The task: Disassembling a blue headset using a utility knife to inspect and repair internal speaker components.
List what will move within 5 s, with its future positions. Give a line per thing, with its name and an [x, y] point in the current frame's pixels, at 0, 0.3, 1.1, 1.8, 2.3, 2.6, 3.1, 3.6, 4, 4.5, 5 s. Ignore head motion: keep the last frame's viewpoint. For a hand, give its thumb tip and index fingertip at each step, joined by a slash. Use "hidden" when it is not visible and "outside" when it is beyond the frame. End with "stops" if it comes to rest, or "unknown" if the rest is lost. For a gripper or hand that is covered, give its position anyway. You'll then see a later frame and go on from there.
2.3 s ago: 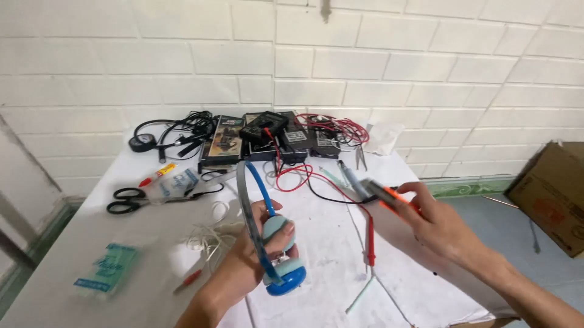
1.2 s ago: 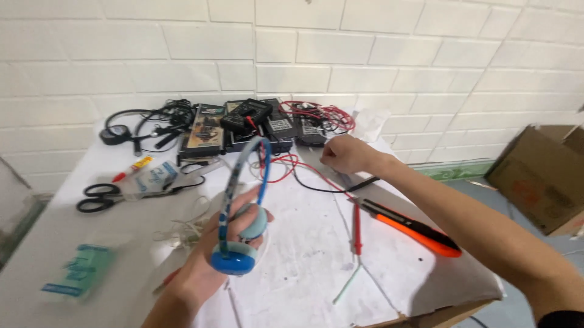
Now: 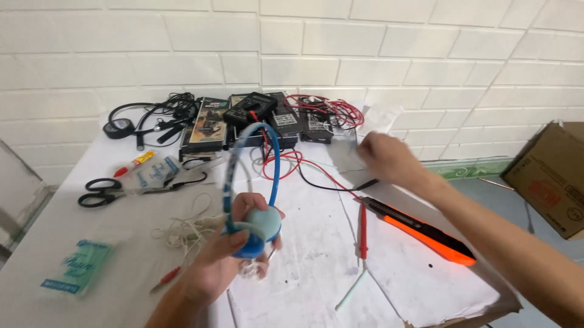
blue headset: [252, 200] [261, 204] [270, 202] [275, 202] [276, 209] [274, 202] [280, 211] [277, 209] [278, 208] [285, 213] [283, 213]
small light-blue tool with dark tip: [354, 158] [356, 155] [286, 230] [327, 240] [288, 254] [307, 245] [334, 227] [337, 228] [334, 214] [344, 222] [337, 211]
left hand: [247, 236]/[264, 210] [244, 225]/[268, 225] [228, 196]/[264, 209] [241, 227]/[269, 190] [242, 216]/[274, 189] [239, 208]/[268, 190] [252, 223]/[272, 189] [245, 218]/[260, 188] [243, 218]/[263, 188] [254, 223]/[276, 192] [253, 220]/[271, 191]
right hand: [362, 149]/[368, 157] [370, 156]/[360, 143] [309, 234]/[285, 216] [329, 233]/[305, 214] [316, 230]/[293, 204] [316, 234]/[296, 208] [326, 225]/[314, 190] [329, 228]/[311, 211] [335, 218]/[314, 196] [335, 229]/[306, 216] [330, 222]/[319, 204]

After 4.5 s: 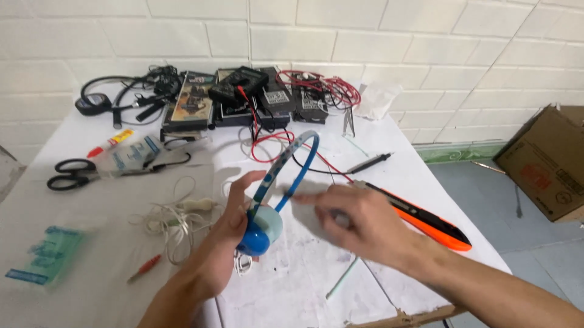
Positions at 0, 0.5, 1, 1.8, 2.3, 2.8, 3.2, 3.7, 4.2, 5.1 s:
small light-blue tool with dark tip: [336, 216] [324, 201] [320, 211] [316, 231] [318, 230] [321, 223] [323, 217] [326, 209] [325, 195] [320, 226]
left hand: [237, 212]/[264, 177] [236, 208]/[259, 176] [243, 219]/[267, 181] [246, 213]/[258, 179] [254, 201]/[265, 181] [253, 207]/[264, 184] [250, 210]/[269, 205] [250, 210]/[279, 239] [257, 212]/[278, 239] [243, 203]/[277, 235]
right hand: [327, 216]/[295, 203] [322, 209]/[310, 190] [320, 220]/[304, 190] [305, 230]/[280, 217] [315, 228]/[282, 211] [308, 234]/[279, 209] [308, 228]/[282, 205] [322, 203]/[293, 189] [327, 192]/[302, 179] [313, 219]/[283, 207]

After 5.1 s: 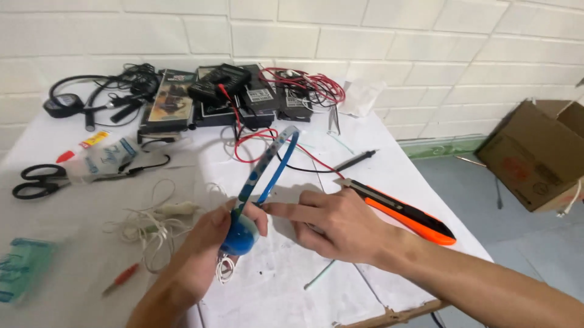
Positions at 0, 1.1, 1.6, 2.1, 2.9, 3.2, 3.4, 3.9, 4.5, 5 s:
blue headset: [254, 199] [260, 199] [255, 196] [255, 191] [252, 191] [257, 199] [262, 197] [264, 205] [271, 200] [273, 200]
small light-blue tool with dark tip: [306, 226] hidden hidden hidden [309, 206] [314, 215] [306, 215] [305, 220] [313, 231] [316, 231]
left hand: [224, 204]/[262, 236] [245, 204]/[266, 229] [232, 201]/[260, 233] [233, 203]/[265, 213] [233, 200]/[225, 235] [239, 205]/[230, 242] [240, 199]/[264, 217] [239, 182]/[264, 244] [245, 179]/[265, 241] [255, 188]/[246, 244]
right hand: [298, 219]/[267, 208] [294, 223]/[265, 208] [295, 224]/[264, 206] [301, 203]/[271, 180] [316, 210]/[279, 200] [302, 219]/[275, 206] [302, 217]/[269, 203] [297, 224]/[273, 211] [296, 233]/[278, 217] [306, 235]/[282, 218]

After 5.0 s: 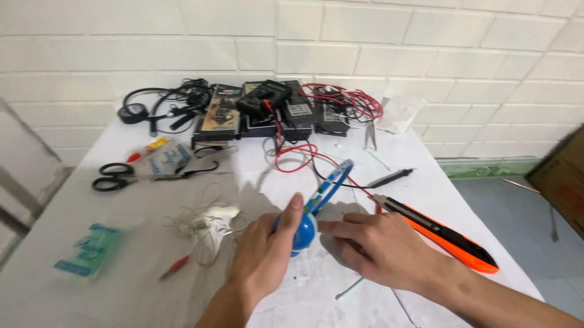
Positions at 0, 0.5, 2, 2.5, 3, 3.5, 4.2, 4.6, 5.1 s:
blue headset: [313, 210] [305, 207] [258, 181] [274, 189] [288, 197] [292, 199] [319, 174] stops
small light-blue tool with dark tip: [351, 243] [354, 233] [337, 218] [338, 215] [333, 214] [333, 221] [341, 193] [353, 190] [355, 213]
left hand: [297, 197]/[285, 248] [288, 192]/[295, 244] [234, 175]/[265, 221] [231, 175]/[286, 225] [247, 178]/[297, 234] [255, 179]/[298, 235] [321, 137]/[305, 207] [339, 149]/[298, 196] [353, 160]/[304, 207]
right hand: [341, 246]/[318, 228] [349, 239]/[344, 242] [323, 222]/[317, 204] [333, 215]/[337, 210] [324, 214]/[310, 199] [325, 222]/[313, 213] [341, 198]/[334, 192] [350, 193]/[340, 185] [334, 220]/[321, 214]

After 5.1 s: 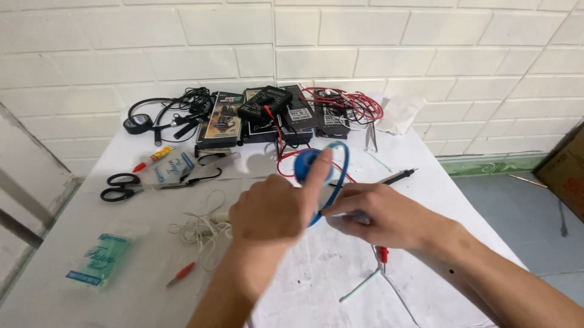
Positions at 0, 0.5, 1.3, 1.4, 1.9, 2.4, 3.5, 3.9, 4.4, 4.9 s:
blue headset: [321, 178] [326, 170] [320, 168] [317, 170] [317, 176] [319, 179] [316, 165] [306, 146] [304, 175] [300, 159]
small light-blue tool with dark tip: [356, 216] [354, 216] [357, 209] [357, 205] [356, 202] [355, 211] [352, 212] [357, 198] [344, 234] [341, 231]
left hand: [350, 165]/[305, 212] [341, 166]/[324, 183] [343, 163]/[316, 166] [334, 161]/[317, 156] [345, 170]/[332, 180] [344, 168]/[328, 188] [323, 138]/[310, 131] [316, 131]/[309, 118] [314, 137]/[301, 139] [321, 130]/[305, 128]
right hand: [335, 224]/[322, 218] [343, 228]/[331, 220] [343, 222]/[345, 211] [353, 214]/[338, 198] [360, 212]/[341, 200] [347, 224]/[330, 210] [334, 220]/[324, 199] [346, 203]/[335, 186] [334, 238]/[316, 238] [333, 236]/[317, 231]

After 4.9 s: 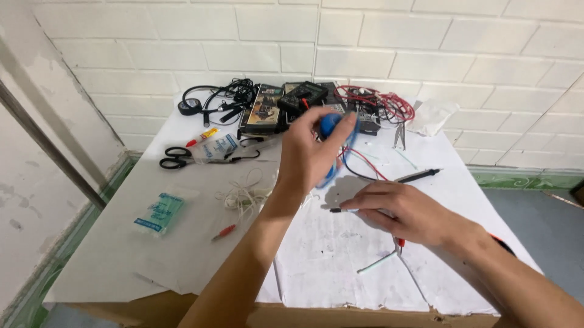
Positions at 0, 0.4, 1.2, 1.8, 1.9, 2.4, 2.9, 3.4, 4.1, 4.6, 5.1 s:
blue headset: [336, 144] [324, 152] [328, 161] [333, 171] [339, 171] [342, 164] [341, 168] [344, 168] [350, 167] [357, 161] [341, 168]
small light-blue tool with dark tip: [365, 210] [359, 209] [362, 189] [371, 206] [375, 206] [363, 201] [367, 203] [373, 201] [371, 202] [373, 201] [362, 214]
left hand: [359, 119]/[342, 118] [334, 121]/[326, 123] [350, 128]/[337, 127] [368, 149]/[340, 134] [372, 156]/[343, 137] [374, 143]/[343, 135] [371, 145]/[341, 137] [376, 146]/[345, 133] [389, 148]/[356, 133] [364, 181]/[345, 135] [335, 149]/[340, 161]
right hand: [358, 215]/[344, 209] [353, 215]/[341, 202] [363, 195]/[360, 191] [361, 208]/[346, 199] [364, 206]/[347, 200] [367, 194]/[352, 190] [356, 204]/[352, 199] [362, 206]/[362, 199] [360, 206]/[363, 201] [361, 205]/[360, 200] [354, 221]/[347, 215]

